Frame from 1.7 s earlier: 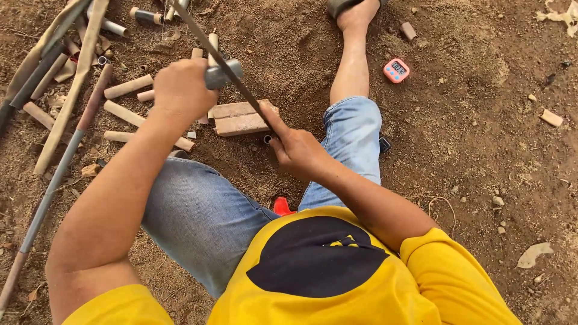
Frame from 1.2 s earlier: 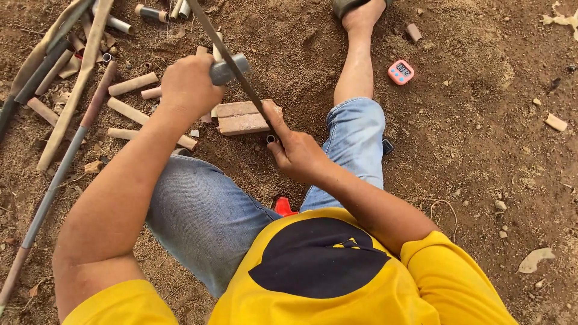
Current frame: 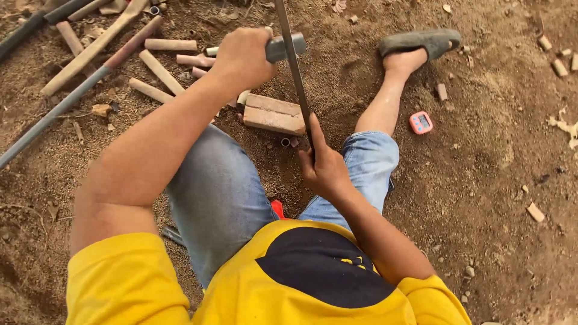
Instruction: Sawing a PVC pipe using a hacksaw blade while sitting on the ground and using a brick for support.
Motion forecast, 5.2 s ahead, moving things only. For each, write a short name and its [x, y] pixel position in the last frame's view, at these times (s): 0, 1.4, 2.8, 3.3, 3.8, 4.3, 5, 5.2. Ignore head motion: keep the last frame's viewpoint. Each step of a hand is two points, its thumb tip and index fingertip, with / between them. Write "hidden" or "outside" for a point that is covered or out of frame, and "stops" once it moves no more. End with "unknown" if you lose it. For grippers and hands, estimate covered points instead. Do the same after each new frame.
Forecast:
gray PVC elbow pipe: [280, 49] [290, 66] [280, 65] [268, 58] [260, 50] [261, 51] [270, 52] [275, 81]
hacksaw blade with black handle: [296, 72] [300, 64] [291, 64] [288, 76] [283, 77] [283, 77] [289, 75] [291, 81]
left hand: [266, 61]/[264, 53] [271, 77]/[267, 68] [266, 78]/[262, 66] [261, 74]/[255, 62] [251, 69]/[250, 61] [254, 66]/[248, 61] [258, 67]/[258, 58] [261, 93]/[257, 83]
right hand: [305, 156]/[315, 116] [301, 154]/[318, 112] [294, 160]/[310, 115] [287, 164]/[305, 122] [288, 166]/[304, 123] [288, 166]/[304, 124] [289, 165]/[308, 120] [291, 161]/[308, 118]

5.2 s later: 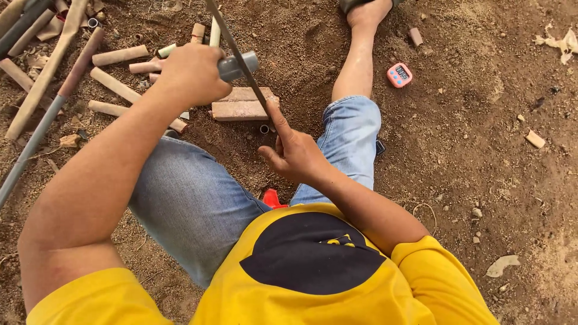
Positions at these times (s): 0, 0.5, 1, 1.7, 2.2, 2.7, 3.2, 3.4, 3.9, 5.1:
gray PVC elbow pipe: [231, 69] [219, 38] [210, 37] [226, 61] [215, 42] [231, 67] [215, 47] [230, 72] [216, 48] [232, 73]
left hand: [219, 86]/[214, 76] [211, 53]/[202, 45] [202, 51]/[200, 41] [215, 78]/[208, 71] [208, 62]/[201, 46] [216, 83]/[209, 72] [207, 66]/[201, 52] [216, 85]/[208, 75] [210, 66]/[203, 46] [231, 92]/[229, 74]

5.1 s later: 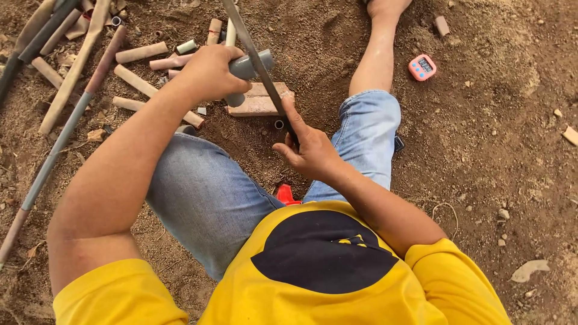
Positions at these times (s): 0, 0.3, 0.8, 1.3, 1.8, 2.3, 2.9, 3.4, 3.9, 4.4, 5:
gray PVC elbow pipe: [244, 69] [238, 73] [240, 80] [234, 91] [236, 93] [232, 84] [215, 42] [217, 56] [207, 36] [230, 41] [214, 29]
hacksaw blade with black handle: [259, 68] [276, 62] [285, 94] [292, 81] [292, 81] [292, 81] [287, 103] [281, 101] [295, 67] [235, 49] [235, 57]
left hand: [243, 88]/[241, 70] [237, 93]/[234, 79] [223, 87]/[230, 84] [229, 99]/[229, 92] [235, 100]/[240, 86] [230, 94]/[234, 80] [224, 57]/[215, 43] [224, 68]/[214, 57] [215, 50]/[205, 43] [223, 59]/[217, 49] [210, 45]/[205, 41]
right hand: [280, 149]/[286, 100] [299, 136]/[303, 101] [303, 141]/[305, 118] [407, 88]/[425, 71] [397, 90]/[417, 70] [399, 68]/[423, 52] [298, 141]/[307, 135] [302, 134]/[308, 126] [312, 124]/[304, 117] [291, 127]/[280, 89] [286, 130]/[274, 93]

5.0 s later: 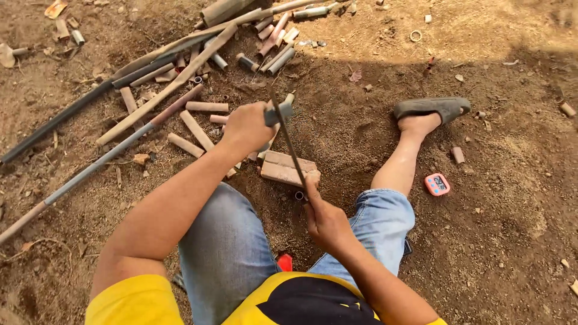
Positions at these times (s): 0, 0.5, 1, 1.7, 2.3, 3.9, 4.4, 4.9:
gray PVC elbow pipe: [274, 116] [285, 135] [293, 148] [287, 148] [285, 138] [290, 191] stops
hacksaw blade with black handle: [288, 144] [296, 142] [301, 142] [296, 149] [296, 150] [319, 177] stops
left hand: [268, 126]/[264, 121] [274, 145]/[274, 132] [284, 158]/[282, 149] [279, 158]/[276, 149] [279, 152]/[273, 141] [285, 162]/[288, 151] unknown
right hand: [310, 209]/[308, 176] [311, 203]/[311, 170] [310, 200]/[312, 164] [309, 204]/[309, 172] [307, 211]/[310, 178] [422, 125]/[420, 111] [470, 101]/[462, 89] [520, 98]/[511, 78]

